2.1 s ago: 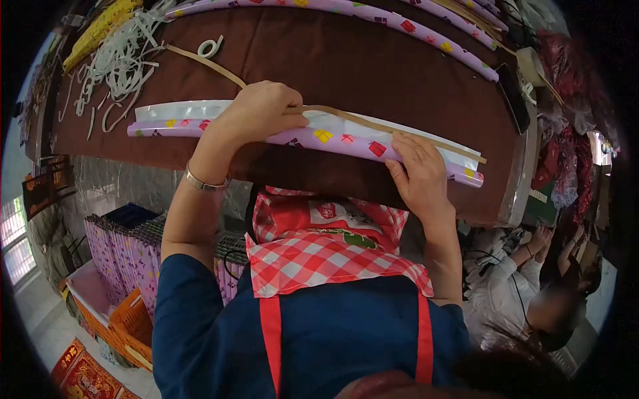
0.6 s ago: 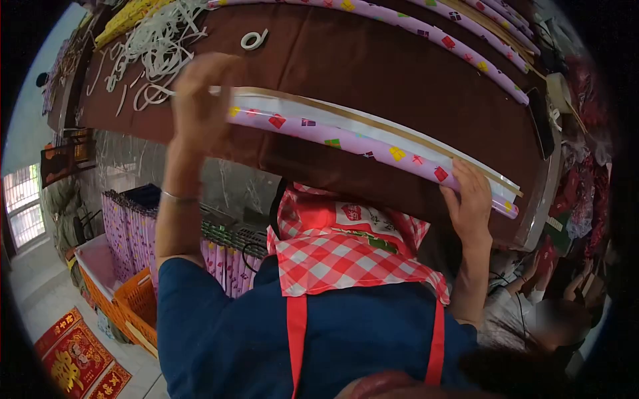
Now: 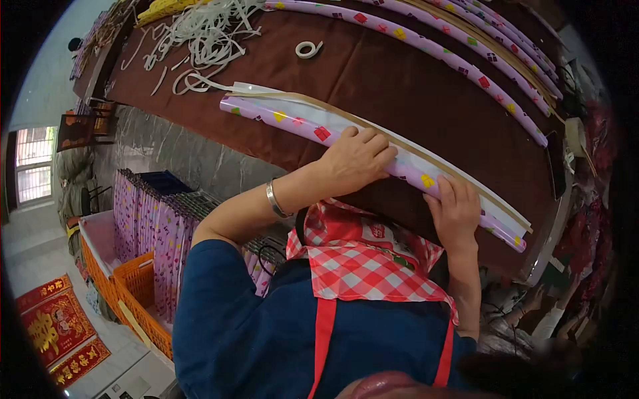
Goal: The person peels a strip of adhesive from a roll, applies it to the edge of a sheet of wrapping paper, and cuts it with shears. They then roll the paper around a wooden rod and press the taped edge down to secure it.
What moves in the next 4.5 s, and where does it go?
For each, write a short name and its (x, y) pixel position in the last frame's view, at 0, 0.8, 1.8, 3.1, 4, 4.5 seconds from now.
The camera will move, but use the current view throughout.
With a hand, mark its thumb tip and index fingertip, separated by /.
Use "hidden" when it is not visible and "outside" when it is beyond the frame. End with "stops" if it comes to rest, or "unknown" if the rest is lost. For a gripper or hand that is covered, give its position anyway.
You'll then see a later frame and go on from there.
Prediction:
purple gift-print wrapping paper roll: (391, 162) (390, 166) (417, 177) (406, 171) stops
long thin brown strip: (389, 137) (394, 148) (425, 158) (411, 154) stops
left hand: (382, 177)/(393, 155) (221, 103)/(224, 97) (402, 160)/(400, 153) (345, 126)/(337, 125) (346, 121)/(338, 120) (334, 118)/(328, 111)
right hand: (429, 197)/(439, 177) (436, 204)/(449, 184) (441, 211)/(456, 191) (450, 213)/(465, 195) stops

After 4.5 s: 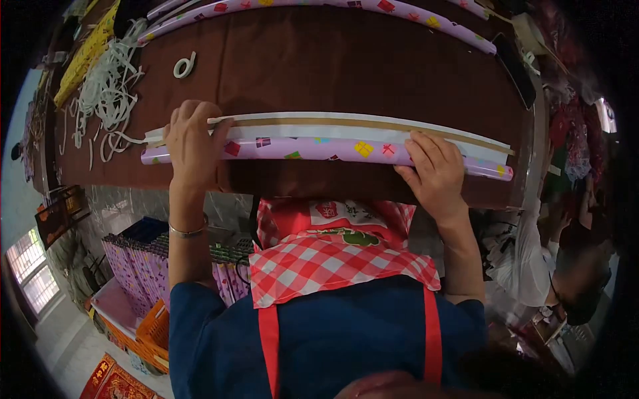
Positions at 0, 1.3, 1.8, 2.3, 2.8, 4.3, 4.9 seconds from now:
long thin brown strip: (329, 122) (358, 111) stops
white tape backing strip: (294, 115) (284, 112) (285, 111) (304, 111) (296, 109) (242, 101) (153, 105)
left hand: (229, 124)/(221, 119) (281, 159)/(284, 132) (230, 120)/(227, 112) (289, 108)/(272, 115) (294, 119)/(290, 115) (107, 110)/(110, 106) (63, 131)/(63, 121)
right hand: (400, 168)/(408, 143) (356, 164)/(355, 138) stops

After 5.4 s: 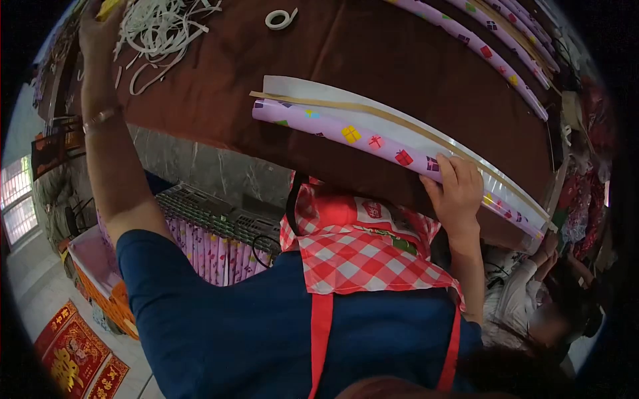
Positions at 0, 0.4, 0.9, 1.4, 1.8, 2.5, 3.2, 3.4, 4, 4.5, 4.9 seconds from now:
purple gift-print wrapping paper roll: (403, 152) (403, 152) (402, 152) (402, 153) (401, 153) (400, 153) (400, 153) (401, 154) (400, 152) (417, 157) (412, 153)
long thin brown strip: (411, 127) (410, 126) (410, 127) (408, 127) (409, 128) (409, 128) (410, 127) (411, 128) (413, 127) (436, 126) (436, 126)
left hand: (122, 1)/outside (253, 85)/(254, 84) (260, 86)/(254, 91) (257, 78)/(256, 80) (258, 78)/(256, 80) (259, 77)/(256, 79) (261, 77)/(256, 78) (262, 76)/(257, 77) (253, 77)/(246, 76) (397, 165)/(410, 144) (316, 137)/(324, 110)

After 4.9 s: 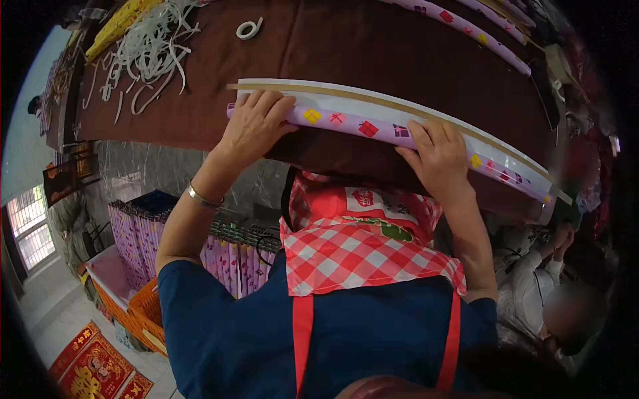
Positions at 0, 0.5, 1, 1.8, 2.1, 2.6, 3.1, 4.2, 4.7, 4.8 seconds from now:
purple gift-print wrapping paper roll: (385, 127) (414, 128) (421, 125) (396, 118) (392, 114) (390, 120) (367, 114) (366, 124) (352, 103) (359, 87)
left hand: (293, 128)/(294, 101) (354, 128)/(363, 112) (328, 114)/(337, 102) (367, 134)/(359, 103) (371, 126)/(359, 101) (362, 116)/(361, 103) (330, 116)/(316, 88) (319, 135)/(318, 109) (315, 117)/(312, 98) (314, 98)/(314, 86)
right hand: (403, 150)/(410, 123) (388, 131)/(394, 126) (430, 130)/(432, 129) (428, 147)/(440, 127) (431, 142)/(443, 125) (434, 142)/(444, 128) (434, 140)/(444, 125) (429, 150)/(441, 133) (428, 136)/(436, 119) (435, 128)/(440, 109)

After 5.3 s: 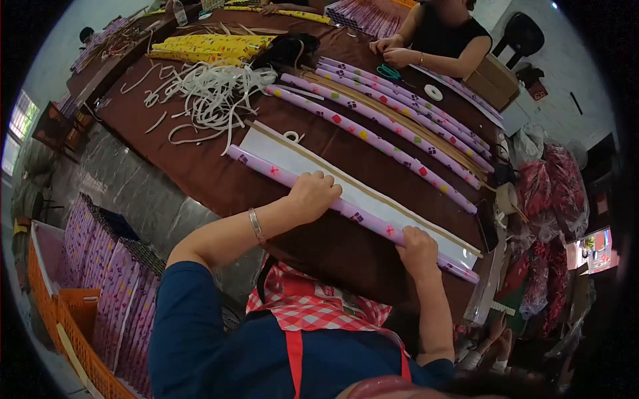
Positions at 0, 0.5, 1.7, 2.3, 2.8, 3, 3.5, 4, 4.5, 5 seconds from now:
purple gift-print wrapping paper roll: (354, 207) (358, 217) (354, 225) (354, 227) (348, 222) (345, 225) (349, 226) (352, 226) (352, 227) (374, 240)
left hand: (327, 199)/(329, 194) (318, 212)/(323, 208) (335, 236)/(333, 215) (335, 236)/(333, 216) (331, 171)/(330, 171) (297, 138)/(302, 144) (348, 217)/(342, 216) stops
right hand: (397, 246)/(406, 238) (400, 240)/(407, 236) (373, 253)/(391, 245) (373, 254)/(392, 247) (374, 254)/(392, 244) (374, 255)/(392, 247) (375, 255)/(393, 247) (373, 255)/(392, 247) (375, 253)/(391, 245) (378, 252)/(395, 250)

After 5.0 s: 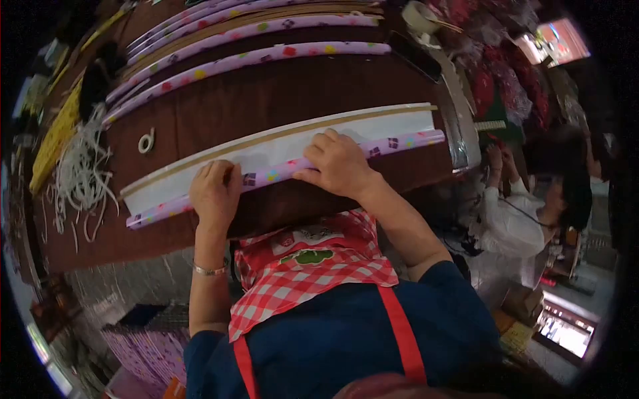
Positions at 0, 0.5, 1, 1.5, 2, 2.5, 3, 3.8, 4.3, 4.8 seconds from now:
purple gift-print wrapping paper roll: (286, 166) (295, 162) (289, 157) (292, 146) (269, 141) (249, 140) (245, 134) (258, 151) (251, 153) (249, 152)
left hand: (235, 167)/(230, 170) (235, 166)/(229, 171) (249, 171)/(243, 168) (239, 148)/(231, 134) (241, 123)/(231, 111) (245, 109)/(236, 100) (243, 125)/(233, 129) (269, 134)/(256, 140) (179, 164)/(171, 158) (157, 173)/(154, 170)
right hand: (300, 173)/(317, 156) (298, 175)/(312, 157) (296, 159)/(311, 149) (289, 137)/(304, 134) (284, 110)/(301, 110) (274, 120)/(288, 114) (272, 126)/(284, 115) (297, 144)/(303, 128) (295, 141)/(307, 128) (292, 147)/(302, 127)

